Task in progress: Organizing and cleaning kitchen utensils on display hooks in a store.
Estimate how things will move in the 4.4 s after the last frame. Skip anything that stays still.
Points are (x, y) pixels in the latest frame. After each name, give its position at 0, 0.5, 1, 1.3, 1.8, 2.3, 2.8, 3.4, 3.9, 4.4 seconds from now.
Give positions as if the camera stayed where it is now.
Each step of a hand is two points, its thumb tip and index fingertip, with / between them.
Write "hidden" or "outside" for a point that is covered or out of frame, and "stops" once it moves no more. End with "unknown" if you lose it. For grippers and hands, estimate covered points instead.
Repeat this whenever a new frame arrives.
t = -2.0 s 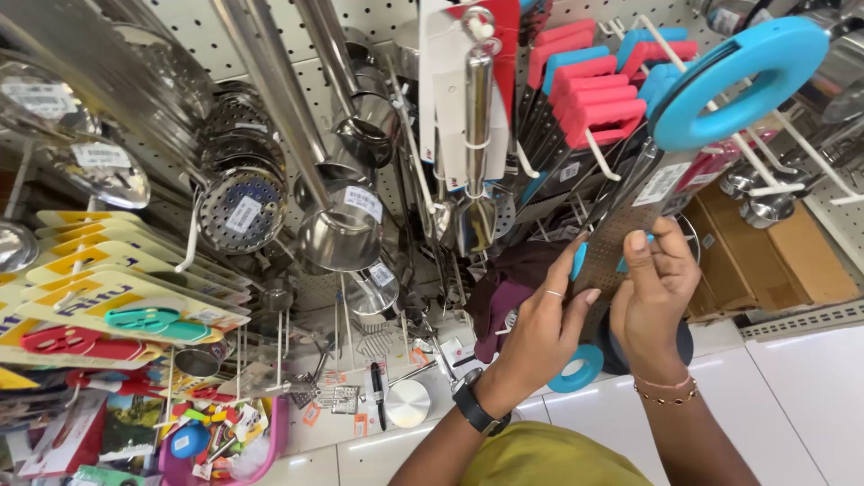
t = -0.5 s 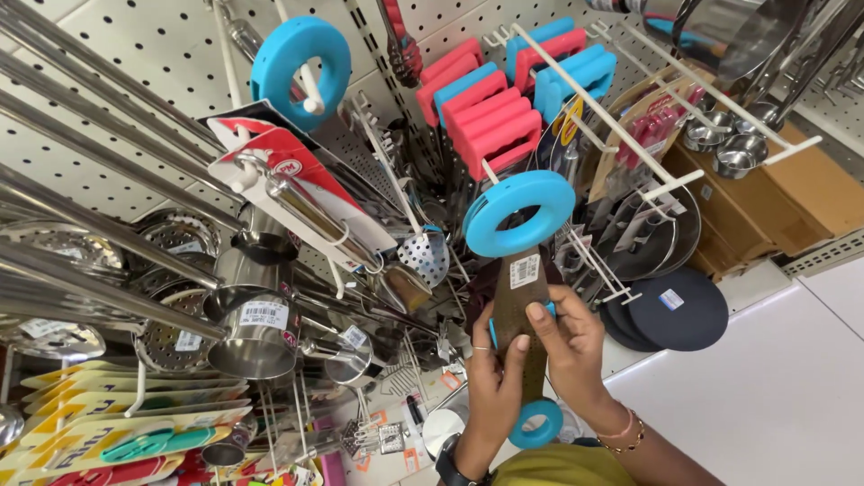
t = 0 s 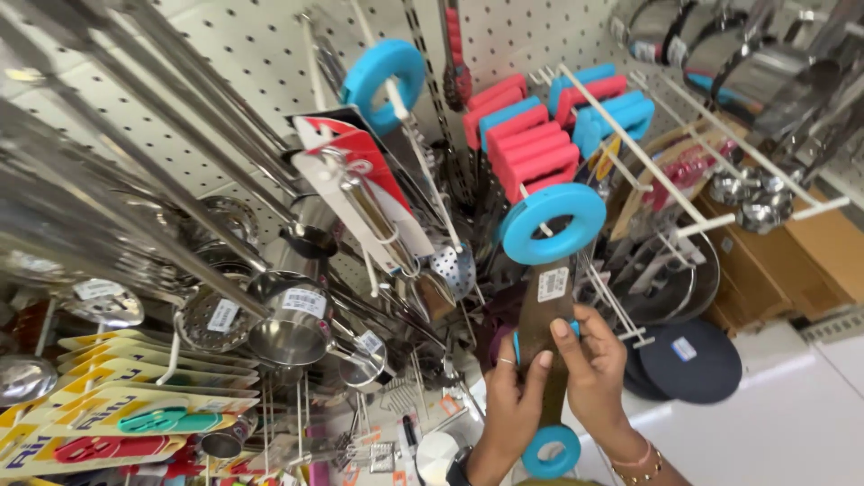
flat steel grater with blue ring ends: (544, 331) (538, 341) (462, 378) (475, 376) (467, 372) (459, 356) (463, 352) (454, 374) (457, 384) (539, 376)
flat steel grater with blue ring ends: (412, 169) (412, 169) (412, 169) (418, 185) (432, 196) (445, 189) (451, 201) (470, 305) (533, 313) (599, 395)
left hand: (544, 355)/(528, 325) (540, 363)/(525, 332) (465, 386)/(441, 353) (475, 394)/(470, 372) (465, 390)/(454, 360) (460, 376)/(461, 354) (461, 371)/(455, 343) (451, 387)/(437, 355) (453, 394)/(445, 371) (527, 390)/(526, 387)
right hand: (559, 326)/(552, 312) (551, 331)/(543, 318) (448, 192)/(441, 159) (423, 194)/(414, 163) (428, 192)/(427, 188) (441, 201)/(441, 198) (445, 210)/(450, 201) (455, 274)/(460, 268) (568, 306)/(578, 300) (630, 371)/(632, 365)

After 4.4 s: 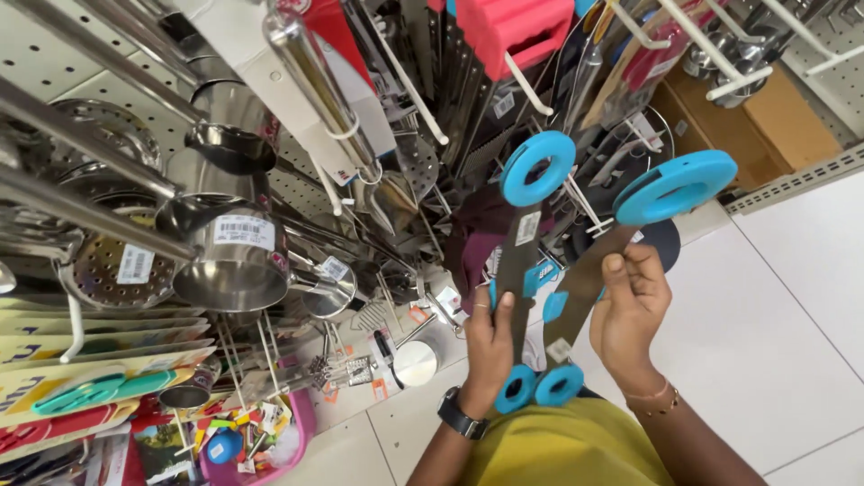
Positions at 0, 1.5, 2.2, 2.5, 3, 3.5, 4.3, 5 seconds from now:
flat steel grater with blue ring ends: (514, 277) (766, 253) (781, 126) (774, 100) stops
flat steel grater with blue ring ends: (581, 288) (776, 239) (787, 120) (780, 93) stops
steel serving spoon with pronged edge: hidden hidden hidden hidden hidden hidden (427, 138) (456, 178)
left hand: (507, 294)/(504, 291) (780, 275)/(752, 280) (795, 185)/(767, 172) (791, 157)/(764, 145) (792, 162)/(765, 157) (622, 252)/(618, 244) (502, 299)/(495, 281) (472, 250)/(453, 229)
right hand: (615, 260)/(616, 252) (784, 265)/(797, 236) (787, 118)/(790, 105) (785, 102)/(807, 78) (844, 113)/(828, 109) (645, 238)/(625, 237) (417, 143)/(426, 95) (446, 140)/(447, 138)

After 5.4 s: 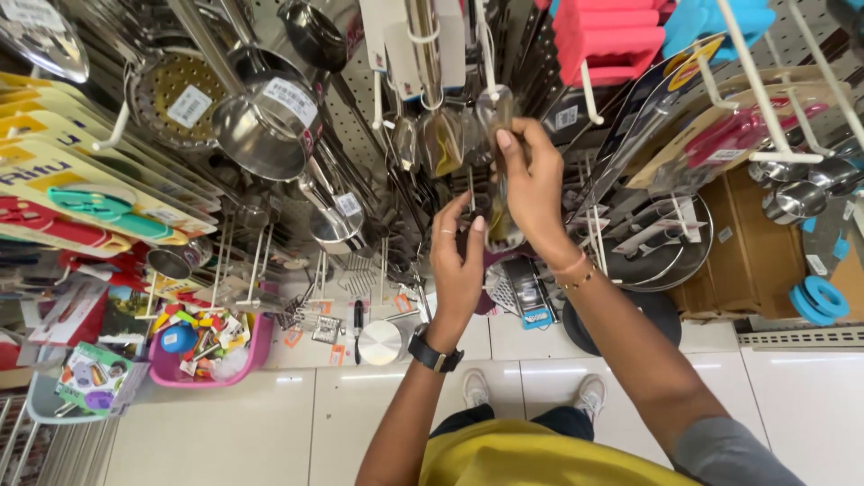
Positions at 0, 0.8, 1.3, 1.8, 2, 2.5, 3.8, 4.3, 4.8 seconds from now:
steel serving spoon with pronged edge: (498, 178) (620, 304) (723, 328) outside outside (829, 238) outside stops
left hand: (478, 221)/(467, 195) (602, 343)/(597, 314) (688, 337)/(669, 330) (790, 311)/(780, 316) (827, 303)/(807, 305) (850, 285)/(829, 286) (745, 284)/(728, 281) (593, 247)/(588, 244) (501, 176)/(487, 153)
right hand: (501, 134)/(496, 131) (647, 249)/(623, 228) (703, 358)/(685, 344) (831, 350)/(828, 341) outside (846, 260)/(849, 249) (783, 254)/(787, 241) (598, 255)/(592, 234) (510, 120)/(520, 77)

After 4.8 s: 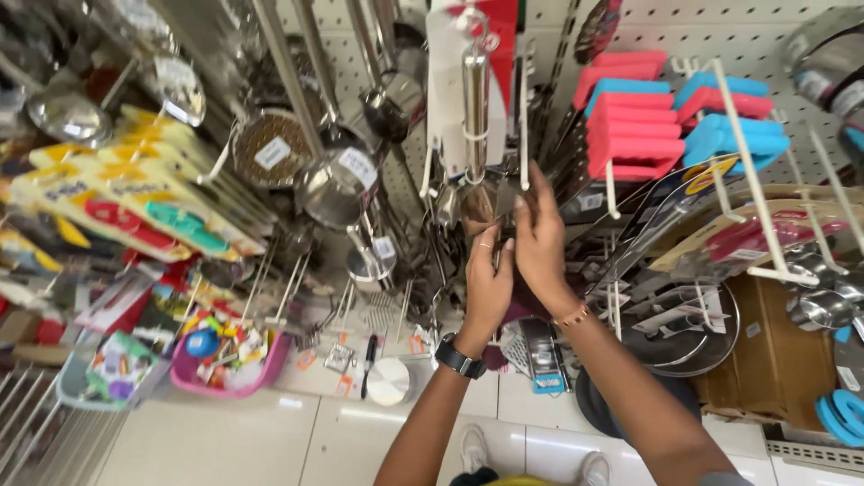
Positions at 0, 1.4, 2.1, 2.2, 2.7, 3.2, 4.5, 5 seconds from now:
steel serving spoon with pronged edge: hidden (508, 200) (507, 213) (509, 215) (547, 279) (625, 381) outside outside
left hand: (507, 245)/(498, 223) (507, 255)/(493, 228) (523, 261)/(496, 224) (522, 264)/(502, 229) (520, 312)/(516, 293) (624, 383)/(620, 384) outside outside
right hand: (519, 199)/(532, 165) (513, 140)/(533, 134) (520, 174)/(528, 172) (524, 185)/(532, 184) (561, 254)/(571, 247) (671, 370)/(679, 354) outside outside

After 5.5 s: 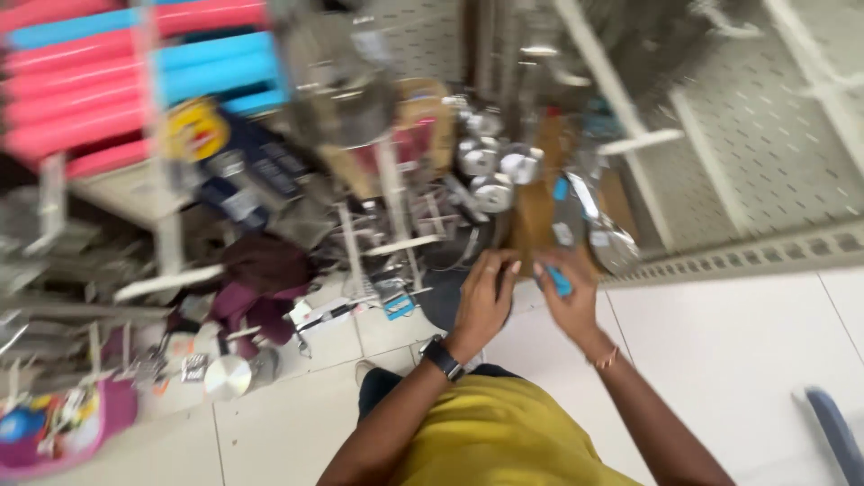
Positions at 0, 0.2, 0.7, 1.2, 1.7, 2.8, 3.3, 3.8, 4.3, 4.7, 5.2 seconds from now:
steel pronged serving spoon with white string loop: hidden hidden hidden hidden hidden (84, 245) (72, 242) (67, 301) (34, 356) (100, 347) (26, 369)
left hand: (515, 266)/(514, 253) (411, 281)/(411, 276) (118, 263)/(110, 245) (136, 217)/(121, 203) (126, 225)/(108, 212) (121, 255)/(122, 238) (107, 272)/(126, 249) (83, 306)/(104, 274) outside/(30, 291) outside outside/(33, 304)
right hand: (539, 268)/(540, 257) (429, 299)/(422, 286) (149, 294)/(128, 253) (106, 246)/(96, 200) (96, 260)/(79, 225) (84, 241)/(81, 216) (118, 254)/(118, 229) (143, 313)/(145, 287) (175, 352)/(179, 328) (176, 352)/(183, 327) (160, 363)/(165, 337)

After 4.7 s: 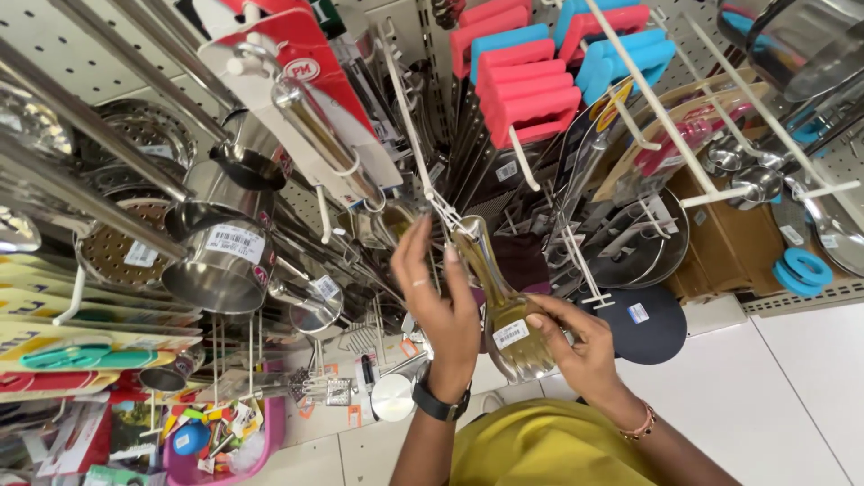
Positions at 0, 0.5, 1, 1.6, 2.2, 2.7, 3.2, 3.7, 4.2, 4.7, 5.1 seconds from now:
steel pronged serving spoon with white string loop: (502, 304) (498, 304) (513, 334) (630, 346) (767, 346) (788, 256) (782, 249) (815, 236) (829, 230) stops
left hand: (443, 251)/(424, 223) (459, 264)/(484, 254) (509, 291)/(521, 265) (683, 269)/(691, 255) (782, 275)/(759, 252) (762, 217)/(751, 206) (759, 209)/(759, 201) (800, 214)/(787, 196) (775, 296)/(772, 271) (595, 300)/(588, 275) (451, 204)/(427, 181)
right hand: (534, 320)/(532, 298) (534, 326)/(531, 303) (549, 340)/(543, 319) (663, 398)/(638, 378) (825, 366)/(814, 335) (862, 257)/outside (844, 267)/outside (844, 249)/(863, 225) (803, 286)/(799, 274) (615, 309)/(604, 288) (461, 201)/(453, 163)

